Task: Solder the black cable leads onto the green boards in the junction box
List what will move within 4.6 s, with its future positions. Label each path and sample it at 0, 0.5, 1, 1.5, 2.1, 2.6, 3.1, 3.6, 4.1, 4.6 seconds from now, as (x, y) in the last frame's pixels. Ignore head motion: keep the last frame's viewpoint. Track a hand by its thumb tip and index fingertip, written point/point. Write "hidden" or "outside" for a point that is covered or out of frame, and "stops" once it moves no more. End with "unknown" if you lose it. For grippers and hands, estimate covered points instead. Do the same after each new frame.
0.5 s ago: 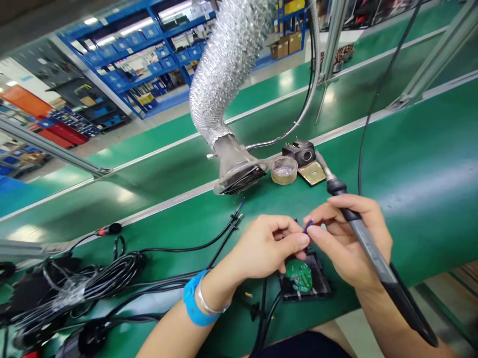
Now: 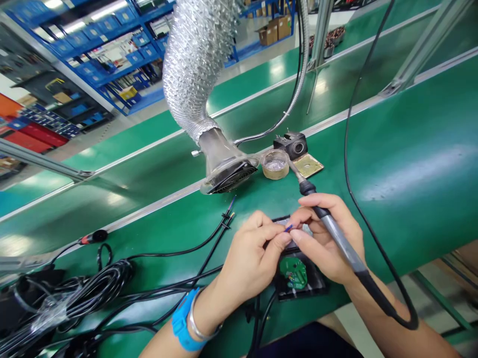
soldering iron: (334, 231) (319, 238) (307, 242) (333, 242) (347, 254) (348, 254) (354, 253) (325, 249) (327, 248) (357, 257)
black cable with blue lead: (258, 303) (261, 277) (271, 283) stops
left hand: (288, 235)/(292, 245) (278, 227)/(276, 233) (276, 237)/(277, 243) (277, 239)/(277, 244) (279, 237)/(280, 242) (279, 237)/(279, 242) (278, 238)/(279, 243) (277, 242)/(280, 248) (276, 237)/(281, 241) (275, 237)/(282, 242)
right hand: (295, 230)/(303, 203) (295, 235)/(297, 217) (296, 236)/(288, 225) (315, 237)/(303, 217) (331, 248)/(317, 243) (333, 250)/(317, 243) (341, 250)/(326, 236) (306, 238)/(297, 228) (311, 238)/(300, 226) (336, 256)/(320, 243)

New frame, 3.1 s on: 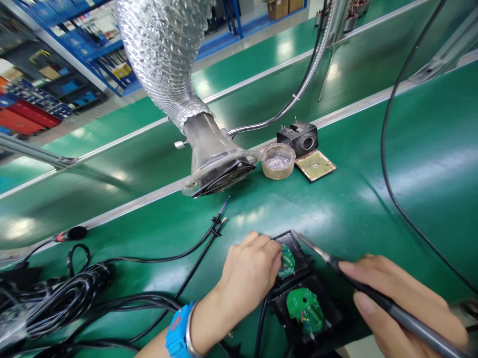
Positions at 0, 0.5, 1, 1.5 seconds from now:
soldering iron: (381, 300) (335, 279) (339, 281) (383, 304)
right hand: (359, 288)/(341, 270) (310, 259)/(301, 247) (318, 262)/(306, 246) (351, 293)/(331, 275)

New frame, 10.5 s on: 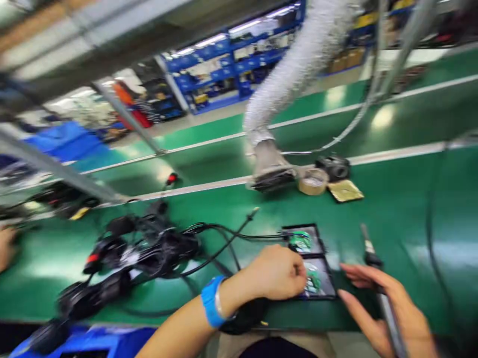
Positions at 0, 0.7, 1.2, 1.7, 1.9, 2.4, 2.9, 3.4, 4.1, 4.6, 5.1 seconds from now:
soldering iron: hidden (387, 288) (389, 288) (429, 302) (421, 305) (399, 296) (399, 292) (428, 319) (383, 289) (411, 294) (407, 296)
black junction box with green board: (314, 279) (322, 278) (318, 279) (319, 280) (319, 280) (319, 280) (319, 280) (319, 280) (314, 285) (314, 291) (314, 291)
black cable with stripped leads: (258, 298) (271, 296) (277, 297) (272, 302) stops
left hand: (306, 281)/(308, 286) (310, 268)/(309, 274) (315, 273)/(314, 270) (313, 268)/(313, 271) (314, 268)/(314, 272) (315, 267)/(313, 273) (314, 265)/(313, 271) (311, 264)/(312, 272) (312, 268)/(316, 271) (311, 268)/(314, 274) (311, 270)/(314, 275)

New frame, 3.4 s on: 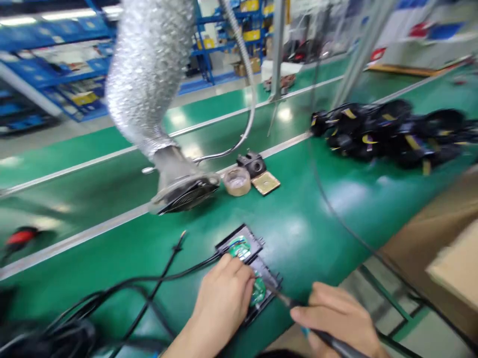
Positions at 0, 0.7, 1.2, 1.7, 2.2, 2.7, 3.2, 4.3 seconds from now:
soldering iron: (321, 332) (300, 300) (313, 305) (322, 317) (319, 317) (303, 326) (335, 312) (281, 169)
black junction box with green board: (258, 288) (259, 291) (264, 300) stops
black cable with stripped leads: outside outside outside outside outside outside outside (224, 320)
left hand: (247, 277)/(251, 283) (248, 282)/(253, 282) (248, 281)/(254, 284) (249, 283)/(253, 286) (252, 281)/(252, 289) (252, 284)/(249, 293) (250, 285)/(248, 293) outside/(213, 324)
right hand: (312, 320)/(297, 320) (276, 291)/(271, 276) (290, 291)/(279, 277) (306, 311)/(288, 296) (305, 306)/(286, 297) (307, 321)/(291, 324) (320, 306)/(301, 296) (265, 169)/(267, 165)

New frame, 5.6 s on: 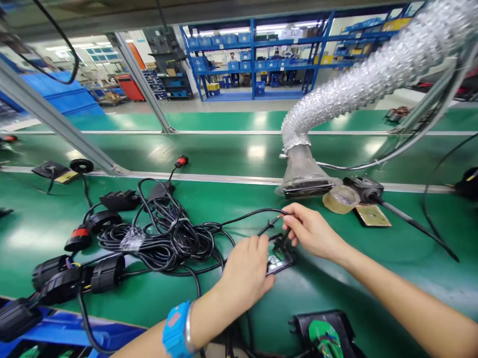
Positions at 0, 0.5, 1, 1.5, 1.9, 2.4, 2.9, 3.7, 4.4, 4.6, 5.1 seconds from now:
shallow junction box with green board: (276, 256) (265, 261) (266, 259) (259, 259) (259, 252) (261, 252) (252, 260) (255, 258) (254, 257) (254, 257) (253, 261)
black cable with blue lead: (258, 211) (251, 213) (270, 219) stops
left hand: (270, 278)/(268, 244) (253, 280)/(258, 250) (262, 284)/(273, 250) (262, 282)/(268, 251) (262, 274)/(268, 242) (255, 273)/(262, 240) (243, 270)/(248, 271) (250, 259)/(241, 263) (236, 254)/(240, 256) (234, 254)/(237, 261) (235, 259)/(237, 260)
right hand: (285, 217)/(282, 220) (285, 240)/(279, 246) (283, 249)/(281, 251) (283, 244)/(277, 249) (281, 240)/(272, 239) (279, 234)/(271, 240) (262, 258)/(260, 259) (254, 260)/(260, 266) (250, 260)/(257, 260) (251, 257)/(255, 259) (251, 258)/(249, 261)

